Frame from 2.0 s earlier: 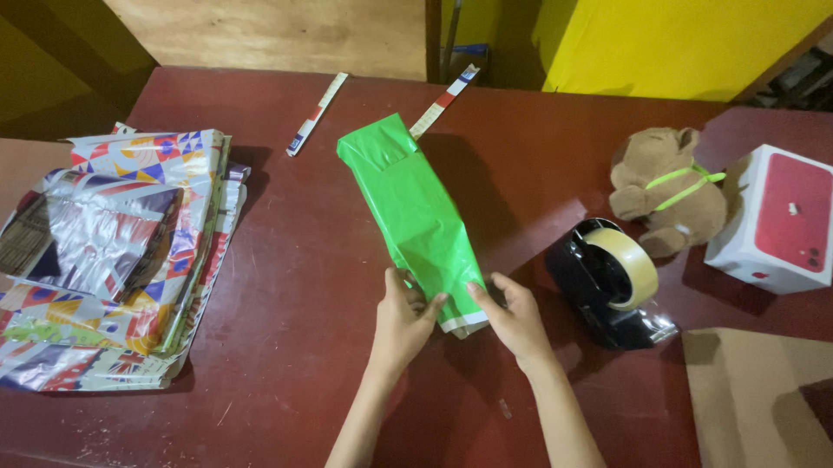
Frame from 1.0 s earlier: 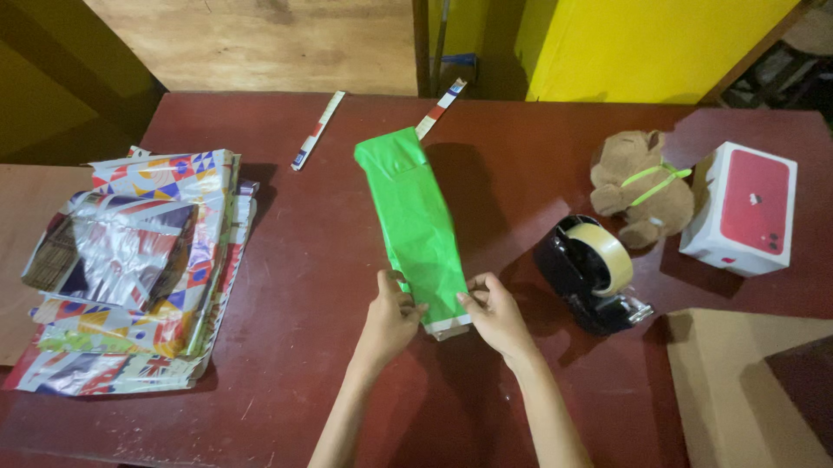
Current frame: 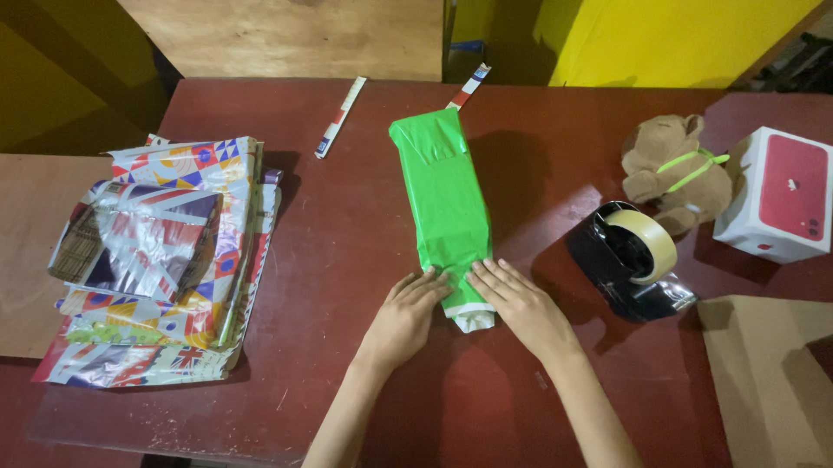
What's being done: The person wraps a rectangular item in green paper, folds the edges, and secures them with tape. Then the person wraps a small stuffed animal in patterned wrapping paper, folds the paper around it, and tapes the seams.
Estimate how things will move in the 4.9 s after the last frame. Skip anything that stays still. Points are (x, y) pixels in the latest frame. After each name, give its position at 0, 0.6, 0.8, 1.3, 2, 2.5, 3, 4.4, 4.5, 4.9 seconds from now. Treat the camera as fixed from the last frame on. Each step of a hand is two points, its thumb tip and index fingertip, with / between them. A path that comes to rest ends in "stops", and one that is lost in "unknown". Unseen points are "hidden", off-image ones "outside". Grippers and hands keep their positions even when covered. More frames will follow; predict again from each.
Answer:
green paper-wrapped package: (442, 213) (450, 220) stops
left hand: (426, 303)/(446, 286) (428, 271)/(416, 250) (433, 266)/(416, 248) (422, 245)/(404, 197) (432, 269)/(460, 237) (432, 274)/(461, 241) (424, 300)/(408, 260) (448, 322)/(417, 269) (447, 332)/(420, 270) (441, 332)/(432, 275)
right hand: (497, 298)/(470, 270) (476, 263)/(498, 251) (480, 255)/(499, 247) (502, 252)/(512, 222) (488, 263)/(490, 273) (481, 266)/(489, 258) (494, 288)/(486, 265) (499, 311)/(516, 273) (505, 312)/(525, 266) (491, 310)/(471, 287)

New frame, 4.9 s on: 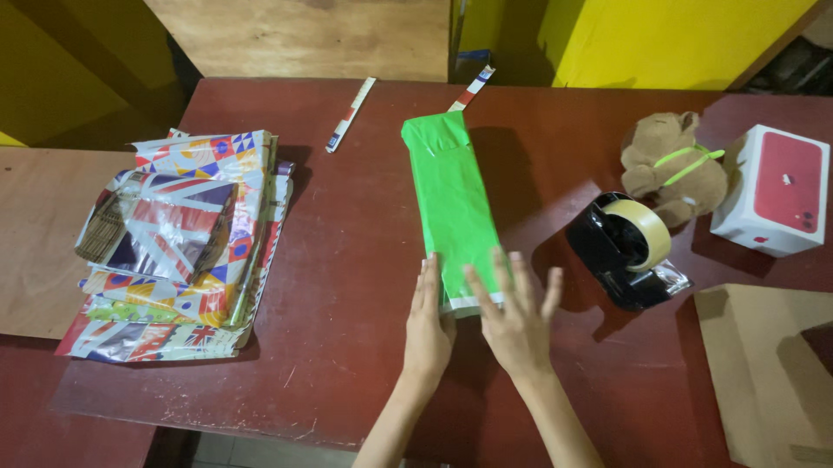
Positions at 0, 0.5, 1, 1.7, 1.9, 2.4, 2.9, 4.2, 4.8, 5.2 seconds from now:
green paper-wrapped package: (452, 211) (454, 209) (455, 209) (451, 205) (450, 203) (453, 206) (453, 200) (439, 185) stops
left hand: (439, 315)/(432, 258) (440, 309)/(436, 256) (449, 309)/(450, 263) (477, 287)/(452, 249) (451, 263)/(443, 245) (446, 266)/(435, 206) (453, 258)/(462, 213) (450, 223)/(459, 181) (450, 223)/(462, 184) (445, 234)/(465, 209)
right hand: (489, 294)/(469, 268) (474, 290)/(464, 266) (482, 294)/(468, 274) (482, 266)/(500, 241) (495, 261)/(509, 234) (490, 270)/(520, 216) (521, 247)/(532, 242) (532, 245)/(532, 250) (530, 246)/(532, 252) (488, 243)/(496, 215)

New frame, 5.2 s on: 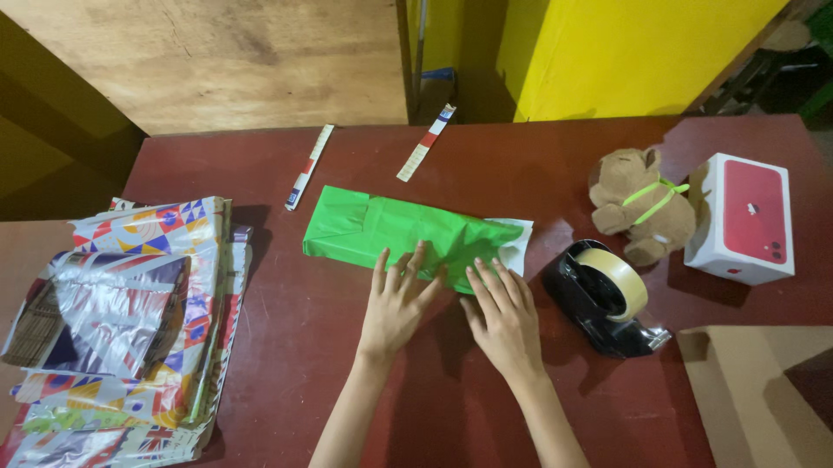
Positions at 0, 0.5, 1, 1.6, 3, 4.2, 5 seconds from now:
left hand: (424, 292)/(442, 265) (435, 289)/(447, 268) (441, 283)/(441, 272) (399, 301)/(406, 295) (416, 291)/(412, 254) (419, 307)/(433, 295) (423, 328)/(434, 299)
right hand: (469, 302)/(474, 274) (481, 295)/(478, 282) (481, 295)/(486, 279) (479, 285)/(487, 258) (465, 294)/(474, 283) (474, 320)/(465, 297) (487, 314)/(466, 283)

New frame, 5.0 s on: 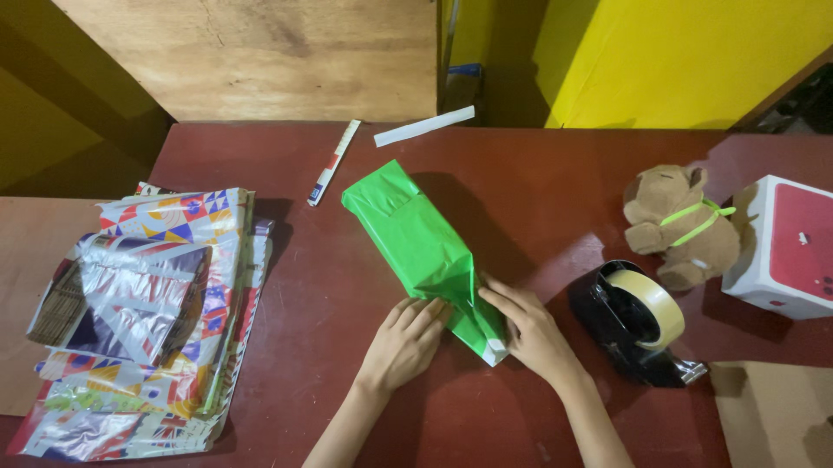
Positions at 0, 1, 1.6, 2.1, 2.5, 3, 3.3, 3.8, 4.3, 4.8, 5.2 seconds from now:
green paper-wrapped package: (424, 255) (423, 273) (422, 256) (419, 251) (420, 249) (422, 247) (422, 247) (419, 243) (417, 243) (423, 242) (425, 243)
left hand: (435, 332)/(447, 304) (417, 351)/(427, 327) (411, 330)/(408, 315) (418, 330)/(406, 305) (445, 326)/(419, 268) (437, 292)/(432, 268) (433, 289)/(425, 262) (418, 271)/(377, 231) (414, 272)/(433, 256) (416, 267)/(437, 254) (421, 270)/(439, 257)
right hand: (502, 322)/(481, 289) (465, 329)/(449, 320) (452, 326)/(445, 316) (453, 312)/(448, 295) (452, 315)/(449, 296) (445, 312)/(458, 297) (451, 287)/(454, 281) (442, 278)/(455, 275) (453, 274)/(464, 255) (466, 313)/(475, 305) (471, 316)/(478, 307)

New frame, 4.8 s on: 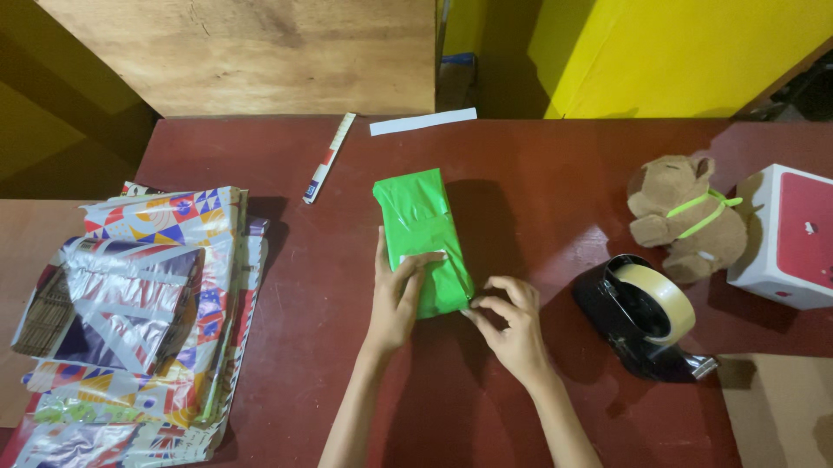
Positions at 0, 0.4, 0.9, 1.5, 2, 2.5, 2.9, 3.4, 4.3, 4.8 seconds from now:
green paper-wrapped package: (424, 242) (427, 243) (432, 244) (425, 244) (445, 261) (506, 275) (515, 266) stops
black tape dispenser: (639, 317) (639, 317) (639, 317) (639, 317) (639, 317) (639, 317) (639, 317) (631, 304) (633, 320) (618, 313)
left hand: (417, 267)/(439, 254) (422, 271)/(441, 257) (427, 272)/(441, 250) (419, 269)/(359, 227) (440, 289)/(441, 249) (492, 301)/(499, 259) (553, 302)/(571, 259) (629, 337)/(668, 303) (620, 344)/(682, 310) (612, 342)/(678, 332)
right hand: (468, 314)/(477, 306) (472, 318)/(480, 308) (469, 319)/(485, 311) (450, 266)/(462, 241) (462, 290)/(463, 254) (529, 305)/(537, 284) (720, 335)/(731, 329) (659, 335)/(661, 337) (728, 360)/(724, 333) (720, 361)/(721, 347)

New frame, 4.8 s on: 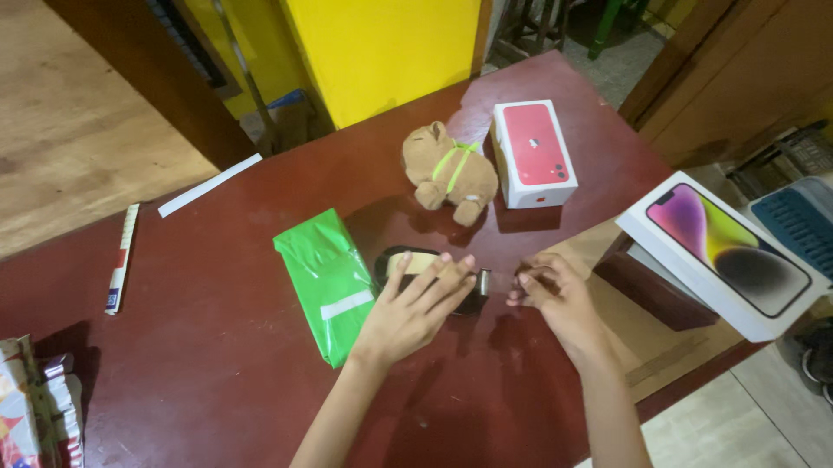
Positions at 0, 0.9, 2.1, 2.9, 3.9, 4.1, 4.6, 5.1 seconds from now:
green paper-wrapped package: (327, 283) (327, 283) (327, 283) (328, 289) (325, 298) stops
piece of clear tape: (502, 282) (489, 282) (482, 258) (340, 277) (339, 290) (338, 297) (330, 305) (329, 311)
left hand: (439, 304)/(472, 273) (454, 318)/(480, 278) (397, 274)/(379, 229) (328, 336)/(313, 314) (326, 337)/(305, 303) (327, 344)/(308, 314) (331, 341)/(325, 324) (318, 334)/(319, 317)
right hand: (525, 277)/(524, 265) (492, 281)/(488, 282) (482, 284)/(480, 248) (362, 332)/(366, 248) (352, 325)/(361, 249) (348, 333)/(357, 249) (353, 308)/(342, 301) (342, 312)/(326, 310)

